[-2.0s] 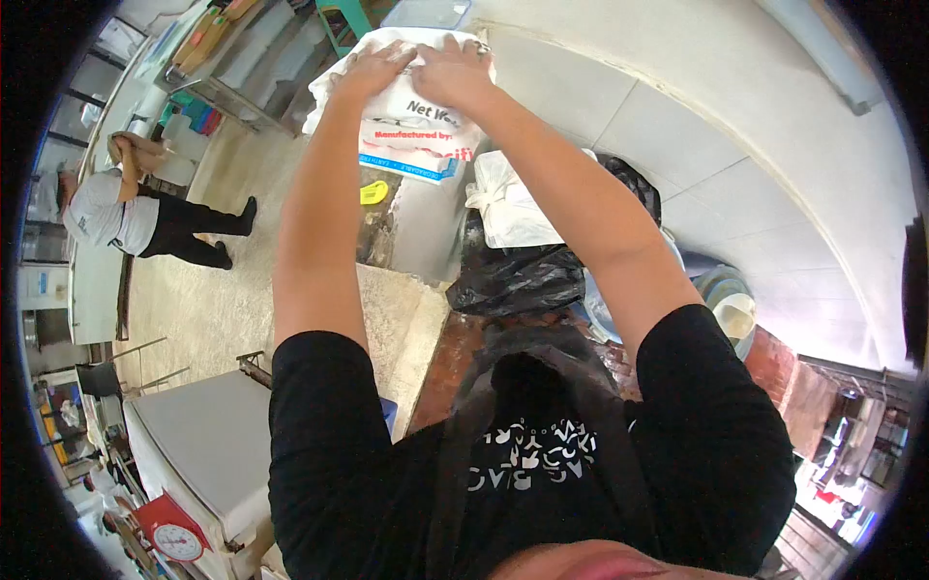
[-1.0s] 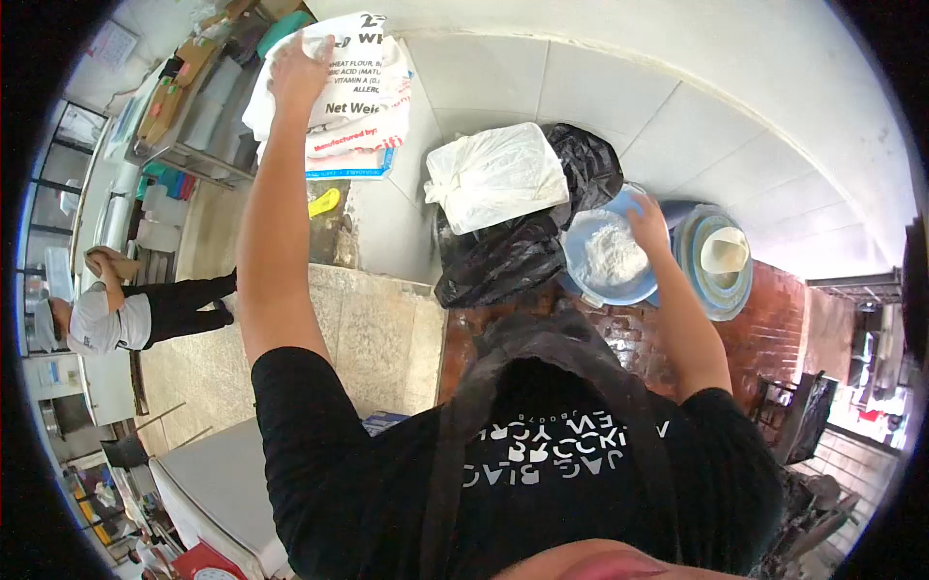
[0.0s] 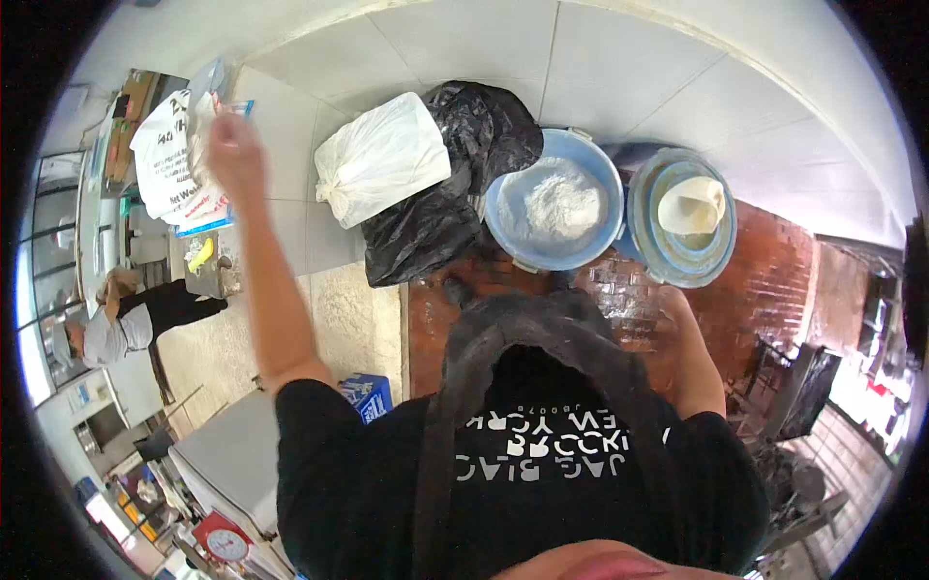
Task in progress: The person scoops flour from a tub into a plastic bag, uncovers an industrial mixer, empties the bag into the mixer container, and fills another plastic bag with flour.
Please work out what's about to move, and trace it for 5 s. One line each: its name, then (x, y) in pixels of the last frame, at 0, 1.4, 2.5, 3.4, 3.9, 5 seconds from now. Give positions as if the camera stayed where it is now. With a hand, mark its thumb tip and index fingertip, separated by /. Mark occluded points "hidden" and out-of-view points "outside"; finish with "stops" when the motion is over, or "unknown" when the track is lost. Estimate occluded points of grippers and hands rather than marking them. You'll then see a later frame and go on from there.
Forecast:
white plastic carrier bag: hidden (320, 97) (452, 81) (545, 145) (527, 165) (568, 165)
black plastic bag: (443, 210) (434, 250) (398, 238) stops
left hand: (239, 118)/(237, 114) (302, 102)/(302, 100) (459, 94)/(442, 84) (515, 125)/(511, 115) (472, 160)/(484, 153) (466, 137)/(453, 133)
right hand: (655, 300)/(654, 297) (439, 113)/(437, 116) (466, 106)/(480, 93) (587, 149)/(586, 134) (550, 179)/(545, 155) (665, 137)/(694, 122)

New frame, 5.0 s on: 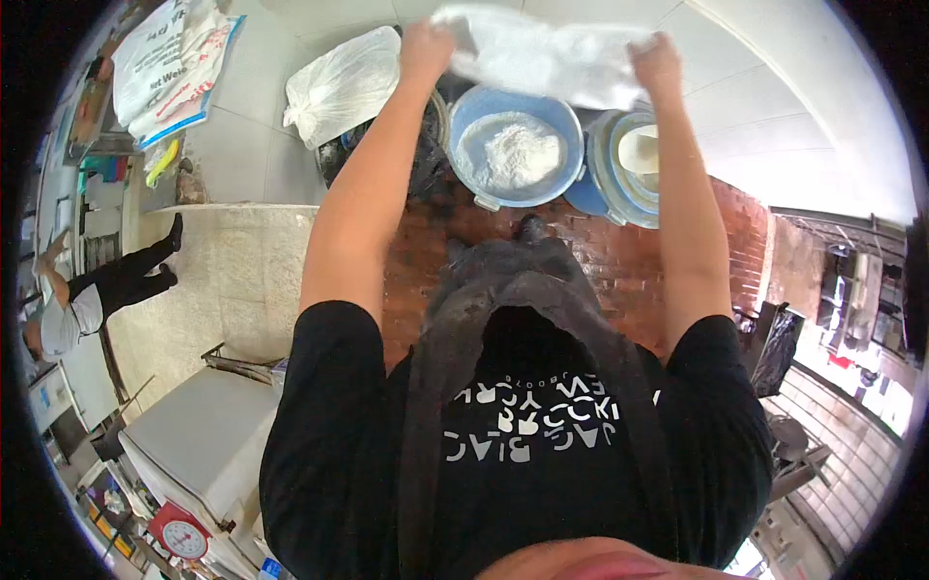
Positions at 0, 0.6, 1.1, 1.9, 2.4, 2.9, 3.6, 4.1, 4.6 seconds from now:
white plastic carrier bag: (544, 61) (604, 99) (580, 112) (498, 103) (462, 85) (483, 107) (510, 106) (521, 89) (505, 147)
black plastic bag: (406, 159) (406, 159) (406, 159) (376, 176) (368, 163) (372, 178) (389, 161) stops
left hand: (454, 29)/(440, 31) (546, 65)/(533, 66) (557, 125)/(549, 113) (426, 135)/(422, 130) (427, 63)/(411, 63) (409, 65)/(393, 66) (449, 60)/(435, 56) (548, 107)/(532, 99) (434, 136)/(432, 134)
right hand: (630, 44)/(654, 37) (655, 93)/(665, 76) (603, 130)/(602, 98) (531, 76)/(526, 68) (510, 87)/(510, 83) (526, 118)/(528, 106) (548, 116)/(552, 105) (550, 99)/(542, 81) (566, 150)/(559, 137)

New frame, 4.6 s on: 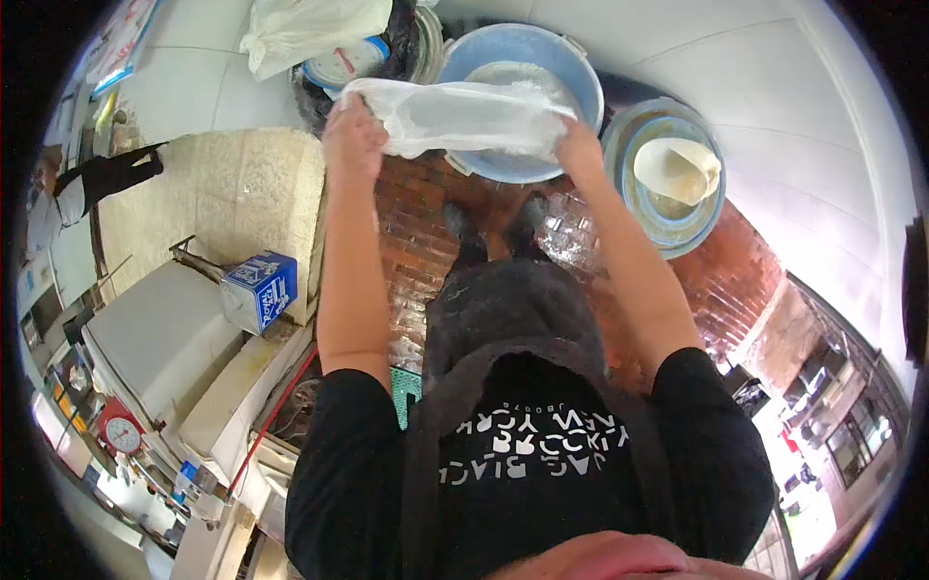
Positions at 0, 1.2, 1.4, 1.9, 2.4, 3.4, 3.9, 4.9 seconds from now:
white plastic carrier bag: (462, 119) (353, 253) (359, 231) (381, 205) (402, 173) (493, 74) (489, 89) (483, 115)
cream plastic scoop: (676, 170) (659, 136) (605, 101) (543, 123) (523, 122) (536, 124) (544, 126) (503, 89)
left hand: (353, 98)/(356, 93) (325, 235)/(330, 242) (326, 226)/(340, 233) (330, 233)/(338, 241) (340, 180)/(350, 182) (570, 78)/(589, 108) (480, 108)/(479, 119) (506, 154)/(504, 166)
right hand: (556, 139)/(556, 119) (688, 164)/(692, 147) (628, 110)/(634, 92) (521, 131)/(524, 126) (513, 127)/(521, 118) (561, 120)/(556, 103) (503, 130)/(505, 127) (489, 96)/(494, 87)

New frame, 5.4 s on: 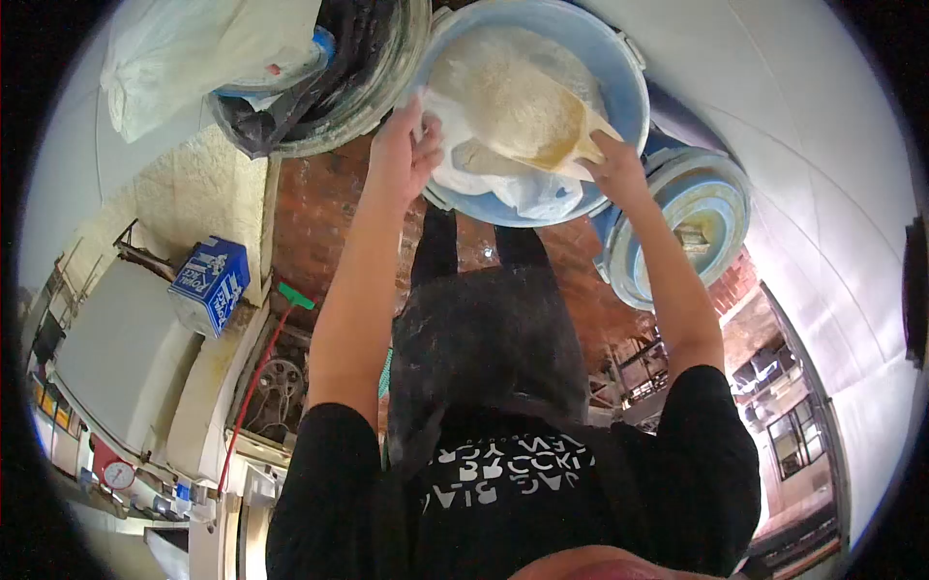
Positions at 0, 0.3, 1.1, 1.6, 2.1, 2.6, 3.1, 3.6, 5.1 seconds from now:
white plastic carrier bag: (486, 167) (466, 144) (482, 146) (507, 144) (486, 159) (497, 149) (478, 131) (513, 151) (499, 130)
cream plastic scoop: (534, 120) (518, 151) (549, 81) (520, 70) (513, 130) (563, 108) (514, 64) (547, 85) (517, 62)
left hand: (416, 96)/(427, 108) (470, 121)/(468, 143) (479, 222)/(487, 222) (437, 150)/(456, 161) (446, 93)/(468, 109) (452, 154)/(459, 173) (488, 217)/(505, 211) (432, 93)/(460, 99) (441, 172)/(467, 164)
right hand: (572, 161)/(585, 140) (510, 167)/(523, 151) (526, 72)/(528, 67) (554, 102)/(567, 88) (511, 158)/(520, 139) (571, 96)/(583, 89) (509, 73)/(514, 60) (593, 136)/(607, 118) (547, 87)/(557, 76)

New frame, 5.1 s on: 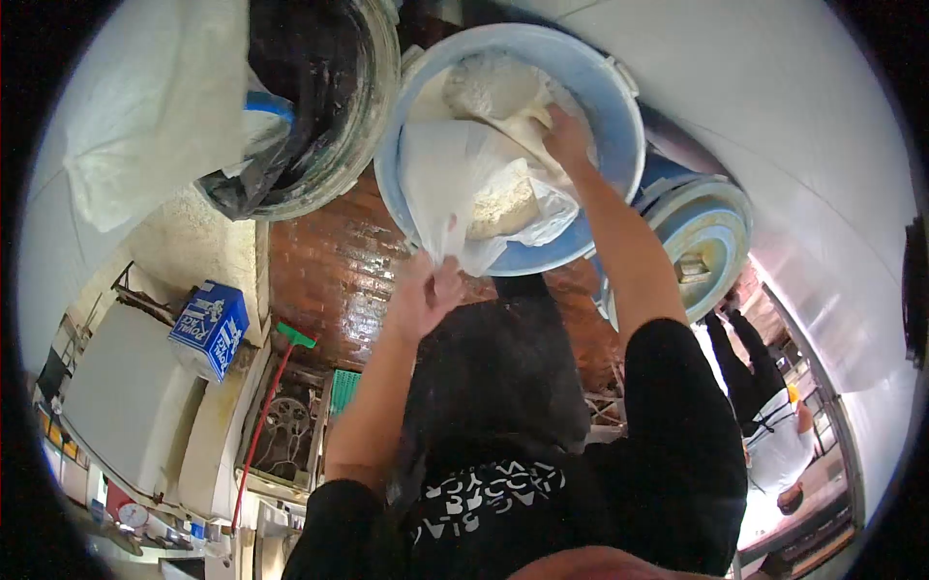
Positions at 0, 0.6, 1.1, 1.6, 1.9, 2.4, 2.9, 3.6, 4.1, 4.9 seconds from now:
white plastic carrier bag: (482, 191) (481, 183) (499, 193) (495, 184) (492, 192) (554, 333) hidden hidden (102, 112) (102, 112)
cream plastic scoop: (501, 94) (510, 175) (553, 102) (525, 106) (525, 106) (525, 106) (525, 106) (525, 106) (525, 106) (509, 92)
left hand: (422, 247)/(450, 229) (411, 142)/(433, 158) (404, 216)/(445, 217) (421, 229)/(444, 241) (425, 197)/(438, 215) outside unknown
right hand: (533, 124)/(543, 109) (488, 211)/(498, 188) (557, 113)/(546, 79) (553, 192)/(550, 195) (564, 226)/(554, 234) (734, 569)/(734, 526) unknown

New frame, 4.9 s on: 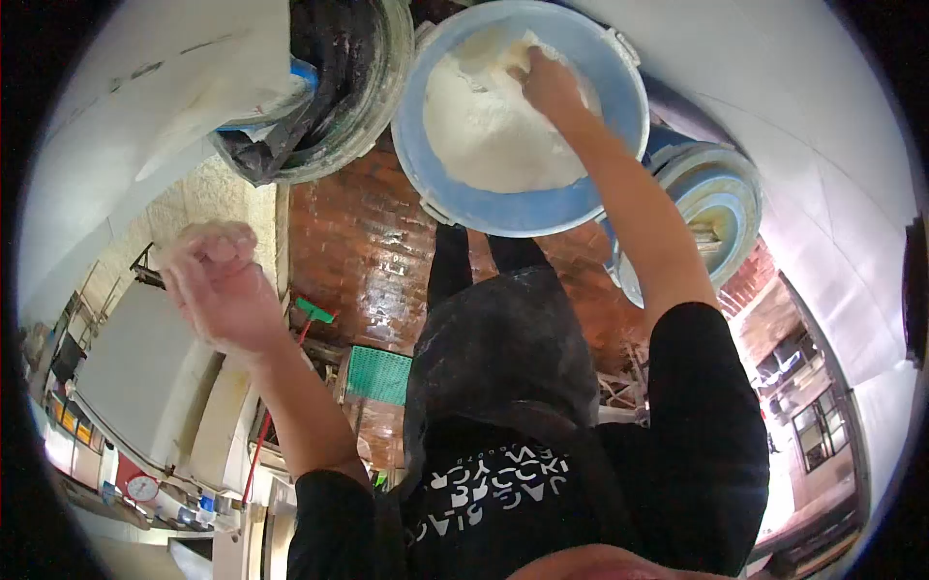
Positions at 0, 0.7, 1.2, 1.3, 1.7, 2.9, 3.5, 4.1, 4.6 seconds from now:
cream plastic scoop: (515, 61) (562, 156) (503, 128) (511, 122) (556, 138) hidden hidden hidden (611, 252)
left hand: (174, 266)/(203, 242) (194, 261)/(218, 248) (199, 262)/(225, 256) (197, 262)/(216, 248) (133, 428)/(147, 412) unknown
right hand: (513, 75)/(531, 62) (539, 167)/(540, 162) (542, 160)/(554, 136) (550, 168)/(565, 143) (585, 203)/(605, 169) unknown

